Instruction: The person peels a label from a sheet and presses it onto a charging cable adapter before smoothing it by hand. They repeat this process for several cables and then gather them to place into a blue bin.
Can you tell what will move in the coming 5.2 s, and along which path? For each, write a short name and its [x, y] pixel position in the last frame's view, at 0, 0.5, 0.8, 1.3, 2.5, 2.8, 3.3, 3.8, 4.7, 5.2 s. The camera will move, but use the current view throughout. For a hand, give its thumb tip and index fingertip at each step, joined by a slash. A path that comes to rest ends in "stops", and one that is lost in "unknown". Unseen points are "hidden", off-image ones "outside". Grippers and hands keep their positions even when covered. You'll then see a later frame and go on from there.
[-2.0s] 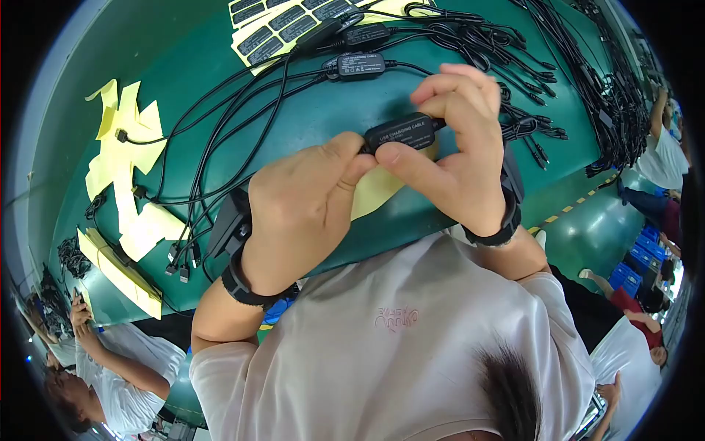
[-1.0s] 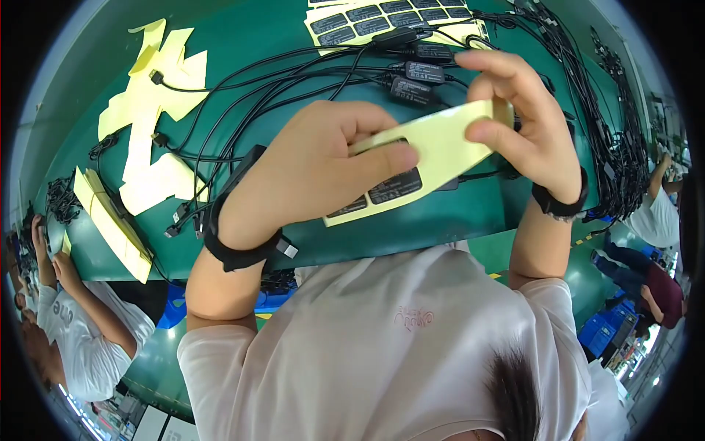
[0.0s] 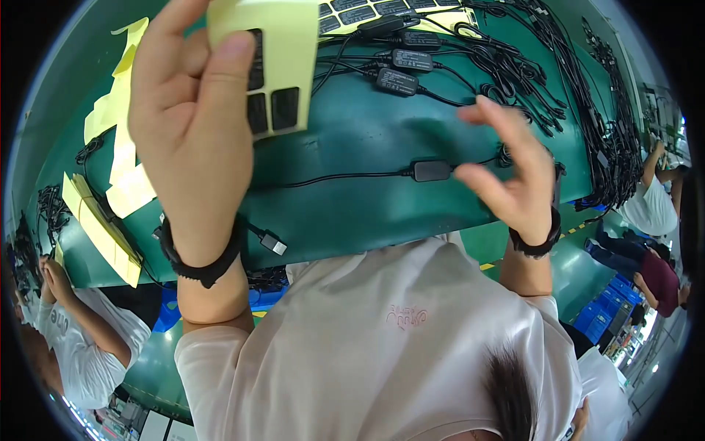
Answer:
yellow label sheet: [270, 61] [411, 245] [405, 217] [415, 219] [424, 221] [422, 221] [424, 221] [425, 222] [424, 218] [420, 197]
black charging cable with adapter: [431, 170] [456, 146] [444, 142] [449, 142] [448, 134] [448, 134] [447, 133] [447, 134] [445, 133] [435, 117]
black printed label: [516, 137] [605, 140] [513, 150] [463, 155] [454, 142] [453, 143] [451, 140] [450, 141] [449, 134] [437, 117]
left hand: [261, 42]/[257, 19] [422, 182]/[416, 169] [410, 156]/[403, 147] [419, 158]/[410, 152] [424, 158]/[399, 169] [423, 159]/[400, 170] [423, 159]/[397, 171] [423, 161]/[399, 172] [414, 154]/[406, 162] [403, 134]/[398, 119]
right hand: [461, 180]/[470, 136] [461, 159]/[502, 93] [509, 161]/[532, 120] [487, 152]/[490, 143] [476, 137]/[483, 125] [477, 137]/[482, 126] [474, 136]/[480, 124] [471, 136]/[478, 124] [469, 117]/[482, 107] [457, 125]/[474, 114]

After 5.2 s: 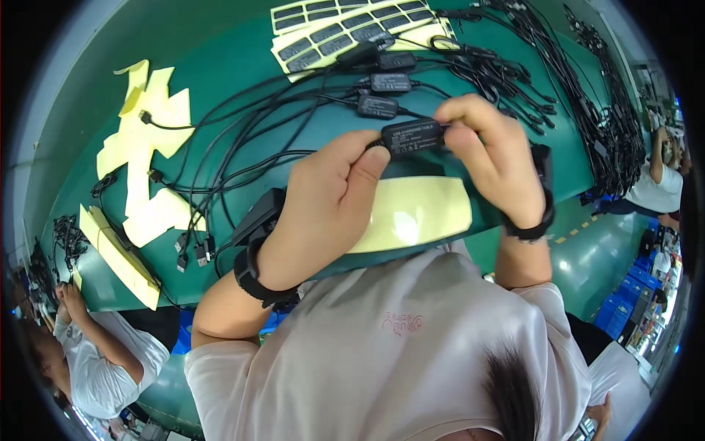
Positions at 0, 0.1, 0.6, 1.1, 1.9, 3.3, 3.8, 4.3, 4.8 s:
yellow label sheet: [405, 214] [387, 193] [331, 149] [346, 189] [294, 209] [272, 393] hidden [185, 1] [359, 390]
black charging cable with adapter: [378, 106] [378, 106] [378, 106] [403, 171] [386, 198] hidden hidden hidden hidden
black charging cable with adapter: [413, 137] [409, 119] [366, 73] [390, 134] [363, 163] hidden hidden hidden hidden
black printed label: [415, 137] [409, 120] [366, 73] [390, 134] [363, 163] hidden hidden hidden hidden
black charging cable with adapter: hidden hidden hidden hidden [381, 30] [373, 53] stops
small bundle of labeled black cables: [389, 80] [389, 80] [384, 75] [398, 136] [384, 164] [496, 228] hidden outside outside
left hand: [384, 157]/[379, 142] [370, 143]/[363, 125] [307, 99]/[280, 56] [318, 168]/[317, 140] [279, 153]/[266, 119] [250, 362]/[243, 348] unknown
right hand: [436, 141]/[453, 127] [449, 133]/[457, 119] [441, 111]/[418, 36] [459, 138]/[425, 50] [454, 19]/[448, 16] [603, 205]/[594, 181] unknown

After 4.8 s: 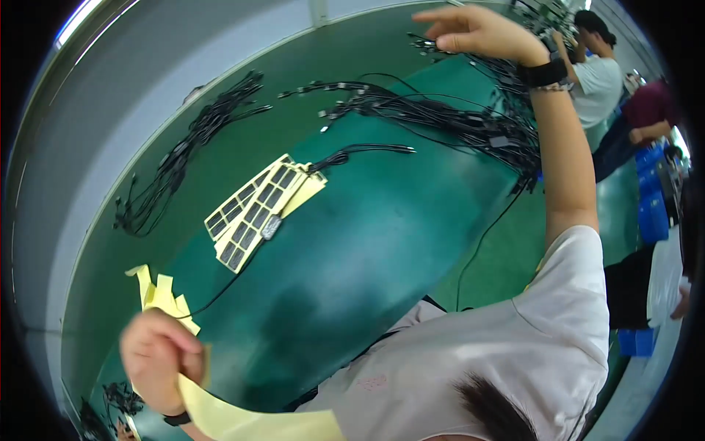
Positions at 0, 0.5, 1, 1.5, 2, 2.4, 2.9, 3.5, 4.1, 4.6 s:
yellow label sheet: [248, 424] [316, 321] [339, 239] [446, 163] [413, 118] [418, 111] hidden hidden [430, 116] [440, 118]
large bundle of black cables: [446, 119] [455, 116] [444, 105] [456, 103] [428, 95] [476, 104] [436, 59] [419, 40] [480, 110] [489, 107]
black charging cable with adapter: hidden hidden hidden hidden [452, 260] [452, 260] [452, 260] [456, 258] [585, 200] [595, 97]
left hand: [152, 336]/[181, 341] [276, 290]/[278, 300] [304, 205]/[309, 206] [445, 136]/[444, 108] [418, 106]/[411, 89] [422, 103]/[416, 88] [390, 89]/[381, 78] [390, 80]/[384, 69] [425, 106]/[423, 96] [434, 100]/[431, 89]
right hand: [442, 47]/[418, 20] [406, 120]/[407, 109] [424, 81]/[418, 72] [420, 69]/[412, 62] [500, 154]/[489, 136] [533, 252]/[532, 254] [460, 264]/[460, 259] [449, 256]/[451, 255] [592, 210]/[592, 196] [586, 98]/[591, 91]

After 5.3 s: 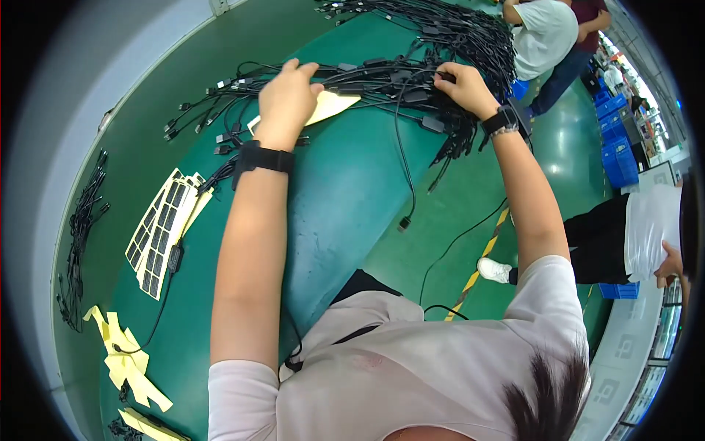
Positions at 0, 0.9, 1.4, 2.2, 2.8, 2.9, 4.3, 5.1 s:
yellow label sheet: [327, 106] [323, 182] [372, 120] [304, 144] [230, 69] [230, 67] [242, 87] hidden
large bundle of black cables: [380, 83] [365, 87] [365, 87] [394, 110] [421, 85] [423, 90] [416, 147] [627, 199]
black charging cable with adapter: [443, 76] [449, 72] outside hidden hidden hidden hidden hidden
left hand: [317, 88]/[313, 67] [316, 153]/[319, 149] [358, 81]/[354, 75] [330, 144]/[344, 88] [311, 52]/[313, 46] [306, 48]/[307, 42] [296, 106]/[300, 98] unknown
right hand: [438, 87]/[435, 75] [442, 84]/[438, 72] outside [450, 148]/[428, 82] [456, 108]/[447, 55] [450, 114]/[443, 56] [473, 166]/[450, 100] [551, 70]/[560, 2]

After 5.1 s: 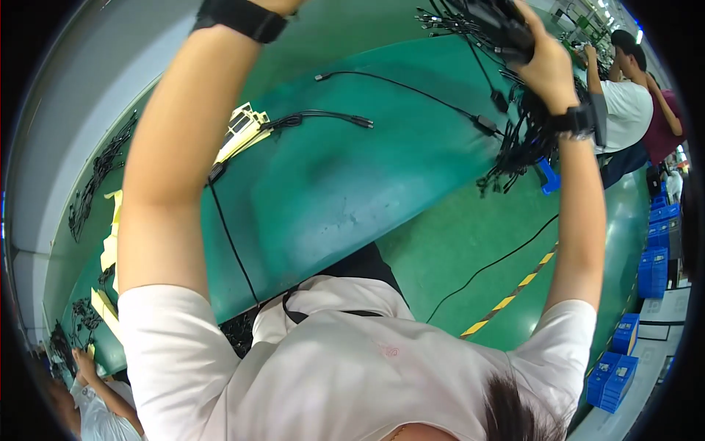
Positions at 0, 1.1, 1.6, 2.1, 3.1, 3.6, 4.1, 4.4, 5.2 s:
yellow label sheet: hidden [168, 251] [181, 293] [111, 303] hidden hidden [298, 369] [316, 356] outside
large bundle of black cables: [490, 22] [257, 203] [250, 207] [231, 202] stops
left hand: outside [202, 249]/[195, 235] [190, 269]/[150, 219] [88, 266]/[82, 254] unknown
right hand: [519, 46]/[516, 0] [318, 163]/[268, 155] [306, 191]/[265, 171] [299, 182]/[255, 157] [376, 78]/[356, 71] [372, 138]/[349, 129] [332, 221]/[301, 225] [342, 214]/[314, 220] [361, 219]/[340, 220]

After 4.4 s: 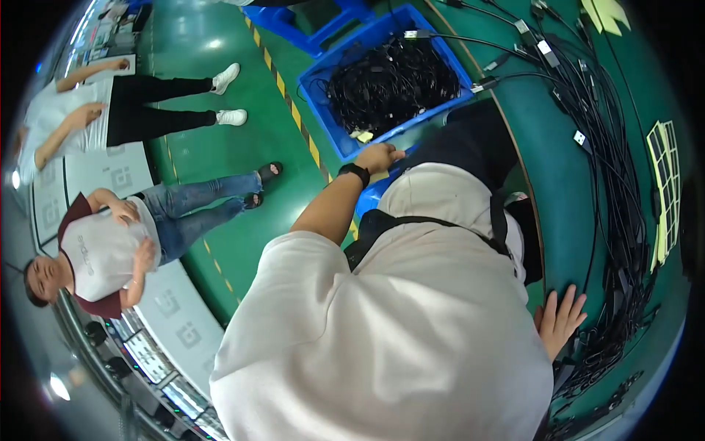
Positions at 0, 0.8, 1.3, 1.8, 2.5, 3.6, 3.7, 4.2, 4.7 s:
yellow label sheet: [378, 175] [203, 273] [254, 141] outside [657, 255] [611, 198] [625, 182] [616, 166] [598, 55]
black charging cable with adapter: [656, 209] [656, 209] [656, 209] [656, 209] [656, 209] [656, 209] [656, 209] [658, 163] [677, 171]
left hand: [402, 152]/[393, 153] [223, 270]/[221, 264] [265, 106]/[270, 107] outside [676, 222]/[673, 211] [640, 194]/[622, 182] [654, 177]/[637, 160] [648, 150]/[644, 141] [642, 70]/[640, 54]
right hand: [546, 305]/[557, 289] [532, 322]/[541, 298] [528, 386]/[561, 383] outside/[593, 438] [646, 297]/[673, 260] [646, 349]/[662, 337] unknown

